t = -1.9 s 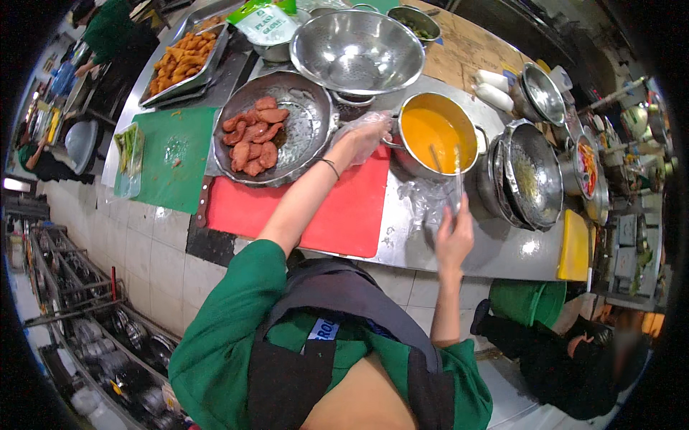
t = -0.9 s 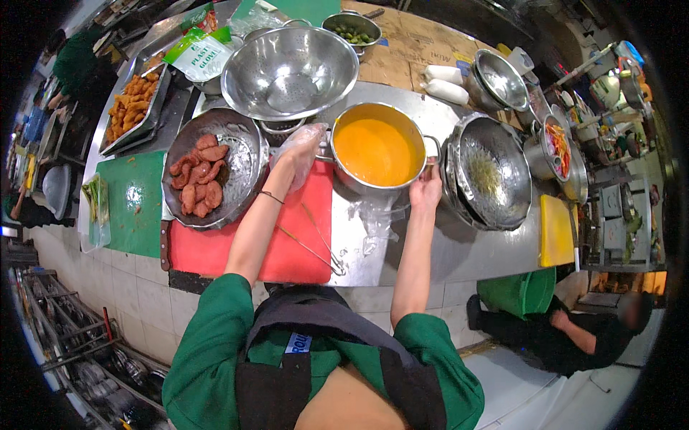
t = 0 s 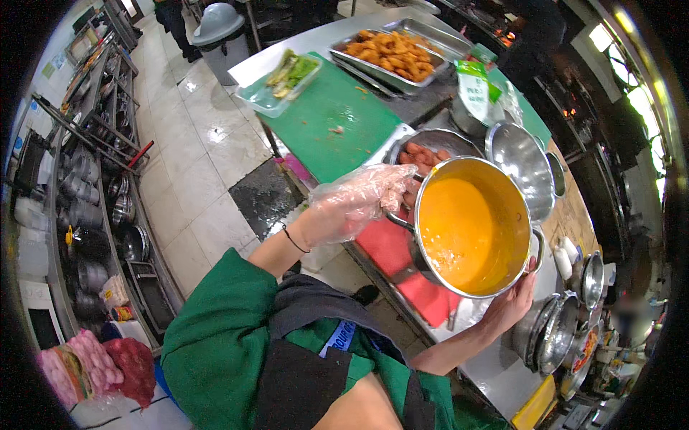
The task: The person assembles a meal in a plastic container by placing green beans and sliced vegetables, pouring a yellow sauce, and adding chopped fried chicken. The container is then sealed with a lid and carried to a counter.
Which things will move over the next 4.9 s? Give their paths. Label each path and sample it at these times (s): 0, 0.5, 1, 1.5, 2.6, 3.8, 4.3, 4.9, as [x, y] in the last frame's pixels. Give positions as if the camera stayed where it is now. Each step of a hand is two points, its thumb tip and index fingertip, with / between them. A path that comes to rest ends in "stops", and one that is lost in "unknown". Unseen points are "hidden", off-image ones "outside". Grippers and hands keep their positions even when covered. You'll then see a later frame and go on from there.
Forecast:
steel pot of yellow sauce: [472, 228] [348, 131] [331, 91] [317, 79] [310, 66] [300, 68] [313, 78] [317, 76]
left hand: [396, 177]/[403, 186] [274, 113]/[280, 122] [271, 107]/[275, 113] [263, 104]/[264, 108] [262, 92]/[261, 98] [255, 98]/[252, 103] [267, 105]/[263, 111] [272, 104]/[268, 110]
right hand: [534, 277]/[531, 259] [439, 141]/[430, 133] [402, 65]/[398, 66] [383, 42]/[381, 47] [372, 23]/[370, 30] [359, 20]/[358, 28] [374, 32]/[376, 38] [378, 27]/[381, 36]

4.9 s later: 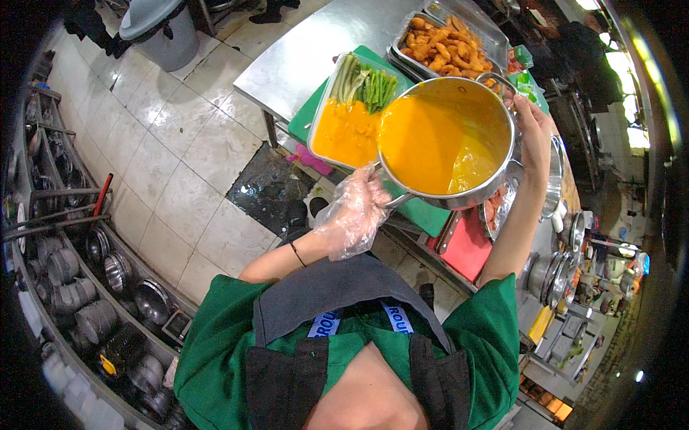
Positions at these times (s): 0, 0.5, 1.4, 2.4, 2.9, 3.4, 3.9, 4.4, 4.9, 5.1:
steel pot of yellow sauce: [446, 141] [439, 142] [452, 171] [450, 166] [298, 235] [260, 213] hidden hidden hidden hidden
cleaver with wooden handle: [449, 230] [449, 230] [449, 230] [449, 230] [449, 230] [449, 230] [449, 230] [449, 230] [461, 198] [455, 224]
left hand: [370, 163]/[371, 174] [361, 164]/[362, 175] [379, 160]/[387, 171] [370, 152]/[373, 134] [147, 240]/[163, 225] [205, 210]/[211, 214] [278, 141]/[279, 141] [259, 151]/[256, 152] [304, 108]/[298, 102] [319, 95]/[311, 98]
right hand: [518, 94]/[507, 93] [514, 97]/[503, 94] [513, 177]/[503, 168] [511, 168]/[497, 172] [420, 195]/[407, 192] [311, 207]/[305, 212] [366, 181]/[366, 183] [366, 268]/[362, 267] [437, 233]/[453, 230] [430, 264]/[439, 260]

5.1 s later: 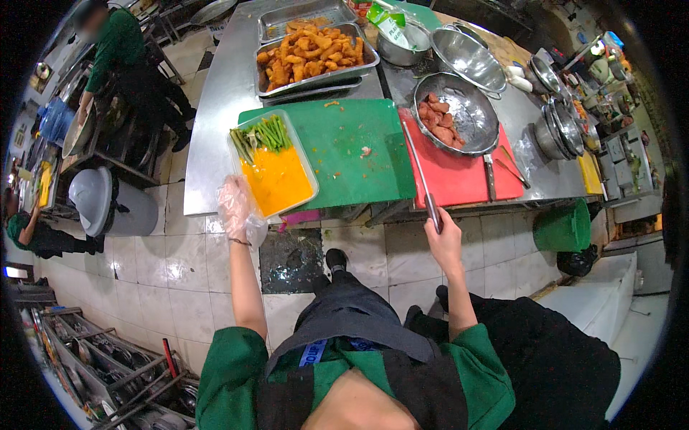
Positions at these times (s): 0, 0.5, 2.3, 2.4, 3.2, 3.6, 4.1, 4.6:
cleaver with wooden handle: [419, 172] [409, 157] [432, 210] [435, 217] [453, 215] [463, 198] [461, 194] [460, 191]
fried chicken fillet: hidden hidden hidden hidden [300, 25] [300, 25] [304, 36] [305, 39]
left hand: [240, 175]/[239, 181] [225, 163]/[223, 168] [232, 143]/[215, 138] [237, 137]/[220, 132] [271, 37]/[267, 38] [289, 28]/[289, 29] [303, 33]/[300, 35] [307, 31]/[301, 35]
right hand: [430, 221]/[436, 211] [445, 192]/[435, 196] [439, 262]/[449, 249] [440, 271]/[450, 258] [487, 272]/[494, 253] [505, 242]/[509, 232] [507, 235]/[510, 237] [502, 231]/[505, 233]

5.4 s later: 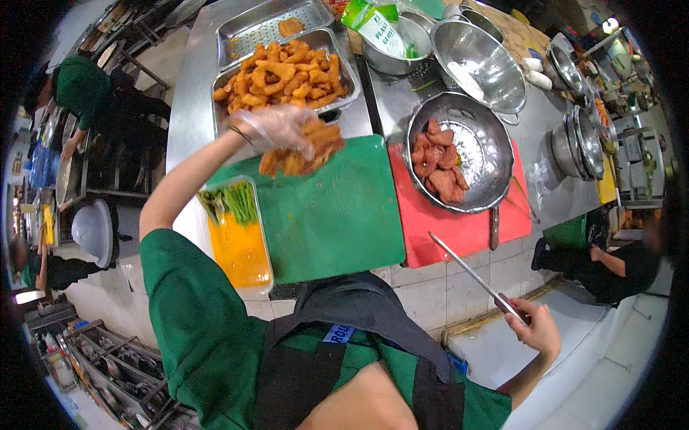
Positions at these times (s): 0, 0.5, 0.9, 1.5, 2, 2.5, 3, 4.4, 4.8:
cleaver with wooden handle: [472, 274] [462, 269] [449, 257] [407, 229] [400, 228] [383, 223] [363, 186] [366, 224] [373, 196]
fried chicken fillet: [301, 159] [280, 141] [348, 204] [354, 207] stops
fried chicken fillet: [317, 140] [306, 171] [306, 171] [306, 171] [294, 175] stops
left hand: [305, 145]/[313, 117] [280, 133]/[277, 120] [354, 181]/[352, 168] [351, 203]/[331, 173] [334, 190]/[311, 159] [347, 232]/[333, 208] [348, 230]/[333, 208] [342, 243]/[329, 226] [342, 241]/[329, 225]
right hand: [508, 320]/[510, 307] [484, 323]/[490, 301] [467, 309]/[474, 306] [424, 284]/[429, 279] [415, 284]/[422, 278] [398, 276]/[412, 275] [384, 237]/[399, 235] [385, 277]/[399, 272] [393, 271]/[407, 264]

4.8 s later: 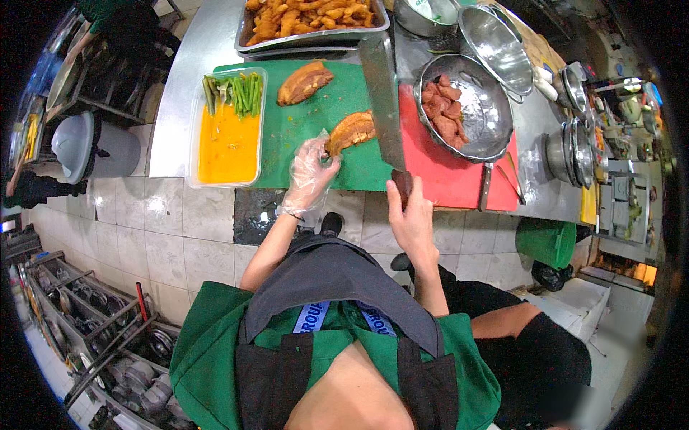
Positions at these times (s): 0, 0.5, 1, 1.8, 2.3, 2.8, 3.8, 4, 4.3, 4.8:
cleaver with wooden handle: [384, 107] [356, 143] [366, 163] [354, 156] [354, 159] [430, 167] [400, 149] stops
fried chicken fillet: [353, 131] [358, 128] [356, 128] [357, 125] [357, 126] [354, 124] [346, 136] [358, 133] [379, 136] [382, 139]
left hand: [336, 160]/[327, 139] [336, 160]/[326, 140] [335, 158]/[326, 137] [327, 153]/[322, 138] [328, 155]/[323, 139] [388, 125]/[378, 92] [368, 154]/[328, 116] [375, 154]/[350, 117] [386, 161]/[373, 111] [395, 165]/[379, 112]
right hand: [389, 188]/[403, 187] [369, 202]/[383, 201] [378, 220]/[392, 220] [371, 214]/[386, 212] [372, 213]/[386, 211] [425, 230]/[431, 237] [427, 193]/[429, 199] [427, 191]/[428, 198] stops

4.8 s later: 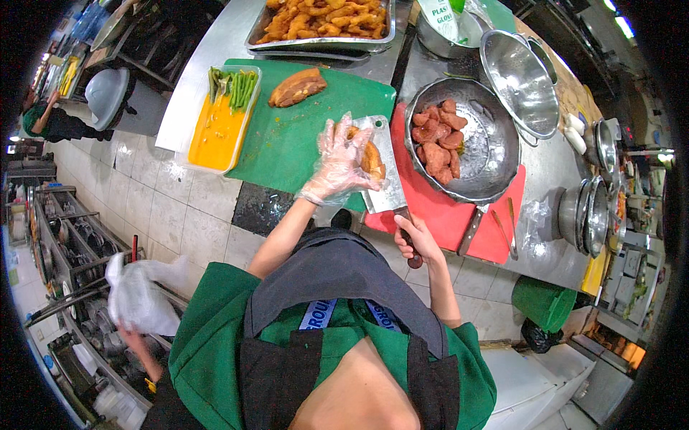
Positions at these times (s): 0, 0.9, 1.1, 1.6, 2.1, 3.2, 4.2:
cleaver with wooden handle: [380, 174] [380, 173] [380, 173] [382, 176] [380, 172] [325, 144] [270, 121]
fried chicken fillet: [366, 156] [362, 157] [362, 156] [364, 159] [363, 154] [303, 131] [244, 115]
left hand: [374, 185]/[368, 128] [342, 164]/[367, 132] [345, 171]/[369, 127] [359, 189]/[388, 164] [372, 185]/[351, 118] [322, 160]/[286, 106] [249, 124]/[222, 96]
right hand: [397, 217]/[399, 225] [398, 216]/[402, 228] [399, 215]/[402, 227] [399, 215]/[402, 226] [400, 215]/[402, 224] [357, 189]/[360, 197] [303, 157]/[316, 168]

